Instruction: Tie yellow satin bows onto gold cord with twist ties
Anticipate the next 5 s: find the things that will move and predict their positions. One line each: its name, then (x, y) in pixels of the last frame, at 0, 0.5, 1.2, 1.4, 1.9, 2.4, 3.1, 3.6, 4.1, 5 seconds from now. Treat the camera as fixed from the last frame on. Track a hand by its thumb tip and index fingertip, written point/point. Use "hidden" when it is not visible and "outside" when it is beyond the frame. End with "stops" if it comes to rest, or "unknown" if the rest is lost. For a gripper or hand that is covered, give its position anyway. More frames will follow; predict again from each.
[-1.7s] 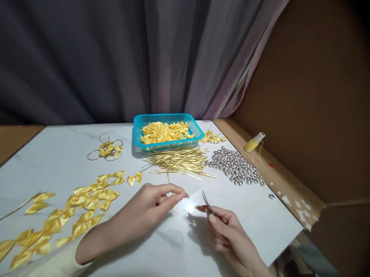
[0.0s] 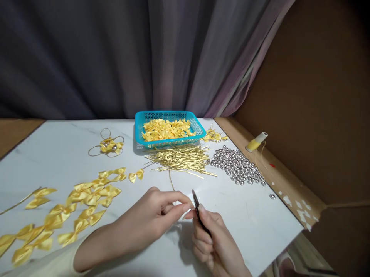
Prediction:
black thread snips: (198, 210) (216, 195) (215, 194) (225, 195) stops
yellow satin bow: (136, 175) (136, 175) (136, 175) (136, 175) (136, 175) (136, 175) (136, 175) hidden hidden (173, 174)
left hand: (190, 205)/(193, 217) (181, 225)/(187, 237) outside/(199, 262) unknown
right hand: (201, 206)/(187, 220) (211, 199)/(214, 189) (215, 210)/(216, 222) (187, 241)/outside (207, 200)/(191, 216) (178, 165)/(140, 182) (189, 158)/(185, 168) (193, 183)/(210, 187) (194, 188)/(202, 204) (193, 175)/(191, 175)

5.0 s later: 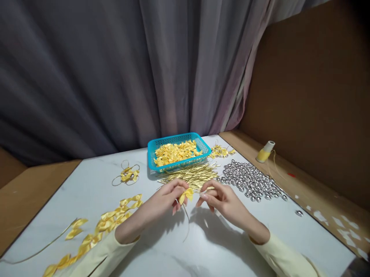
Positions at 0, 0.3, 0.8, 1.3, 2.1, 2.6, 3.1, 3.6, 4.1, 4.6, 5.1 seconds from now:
yellow satin bow: (186, 195) (189, 196) (192, 199) (191, 197) (195, 200) (195, 203) (195, 203) (195, 201) (197, 200) (198, 200) (200, 202)
needle with yellow thread: hidden hidden hidden (201, 201) (202, 206) (203, 210) (203, 209) (202, 207) (201, 206) hidden hidden
left hand: (188, 186)/(189, 189) (192, 190)/(192, 193) (194, 197)/(195, 202) (193, 196)/(191, 203) (195, 198)/(193, 208) (197, 201)/(193, 211) (195, 202)/(193, 212) (196, 200)/(194, 210) (197, 200)/(196, 209) (198, 203)/(198, 212) (197, 206)/(200, 208)
right hand: (201, 195)/(200, 195) (200, 201)/(197, 210) (201, 200)/(197, 205) (205, 202)/(204, 214) (210, 212)/(219, 224) (214, 217)/(222, 226) (214, 217)/(223, 227) (210, 215)/(218, 227) (206, 212)/(214, 228) (207, 210)/(214, 227) (208, 210)/(212, 225)

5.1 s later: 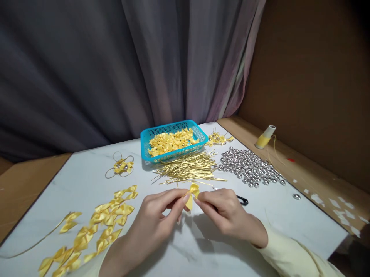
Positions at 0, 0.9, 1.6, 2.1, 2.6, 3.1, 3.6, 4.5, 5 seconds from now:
yellow satin bow: (191, 194) (192, 194) (190, 193) (193, 219) (196, 198) (193, 206) (199, 213) (200, 214) (204, 211)
needle with yellow thread: hidden hidden hidden hidden hidden hidden hidden (219, 161) (220, 178)
left hand: (188, 199)/(192, 200) (182, 210)/(195, 200) (182, 210)/(195, 199) (194, 214)/(195, 225) (186, 196)/(185, 196) (199, 213)/(202, 213) (201, 205)/(195, 228) (200, 205)/(200, 229) (206, 206)/(205, 224)
right hand: (200, 202)/(205, 217) (196, 199)/(195, 204) (198, 196)/(196, 193) (191, 208)/(198, 215) (193, 187)/(202, 201) (192, 194)/(200, 207) (198, 187)/(208, 197) (222, 153)/(224, 162) (222, 155)/(224, 161)

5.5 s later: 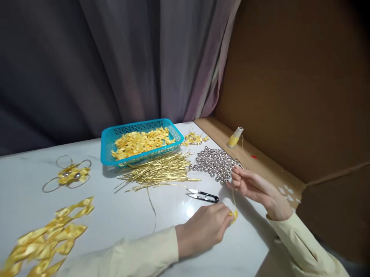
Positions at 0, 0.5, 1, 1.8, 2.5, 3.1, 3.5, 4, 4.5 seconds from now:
needle with yellow thread: (233, 192) (248, 202) (248, 203) (241, 199) (234, 192) (232, 189) (226, 190) (228, 190) (230, 192)
right hand: (234, 168)/(238, 175) (247, 175)/(254, 183) (241, 185)/(237, 183) (232, 185)/(235, 188) (231, 184)/(227, 180) (231, 174)/(236, 172) (226, 173)/(232, 170) (226, 174)/(228, 166) (228, 171)/(226, 162)

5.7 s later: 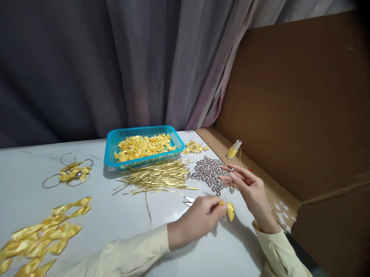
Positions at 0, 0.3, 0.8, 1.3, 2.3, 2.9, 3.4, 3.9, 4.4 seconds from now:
yellow satin bow: (228, 209) (225, 202) (193, 198) (170, 205) (131, 182) (110, 174) (111, 174) (109, 174) (110, 177)
needle with yellow thread: (231, 187) (231, 180) (232, 160) (236, 99) hidden hidden hidden hidden hidden
silver bead: hidden hidden (223, 192) (214, 161) hidden hidden hidden hidden hidden
left hand: (224, 205)/(227, 219) (224, 198)/(225, 215) (194, 193)/(191, 212) (165, 204)/(160, 229) (118, 186)/(129, 208) (95, 182)/(119, 202) (94, 180)/(123, 195) (97, 180)/(117, 203) (96, 183)/(113, 209)
right hand: (232, 176)/(228, 167) (230, 177)/(227, 163) (226, 172)/(218, 163) (228, 128)/(216, 103) unknown

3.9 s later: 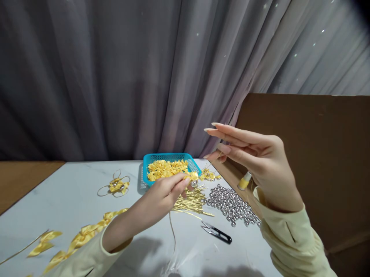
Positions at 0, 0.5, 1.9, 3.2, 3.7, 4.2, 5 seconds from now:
yellow satin bow: (191, 177) (192, 178) (204, 197) stops
needle with yellow thread: (220, 142) (215, 135) (221, 127) (218, 183) (210, 192) (208, 195) hidden
silver bead: (195, 185) (194, 187) (211, 206) hidden hidden hidden hidden
left hand: (190, 178)/(192, 193) (190, 180)/(191, 196) (211, 207)/(208, 194) (206, 200)/(201, 197) (205, 200)/(195, 202) (206, 203)/(198, 204) (205, 200)/(197, 200)
right hand: (224, 147)/(215, 126) (219, 145)/(206, 134) (219, 142)/(211, 130) (232, 187)/(222, 188) (227, 191)/(214, 196) (226, 195)/(215, 200) (227, 193)/(217, 197)

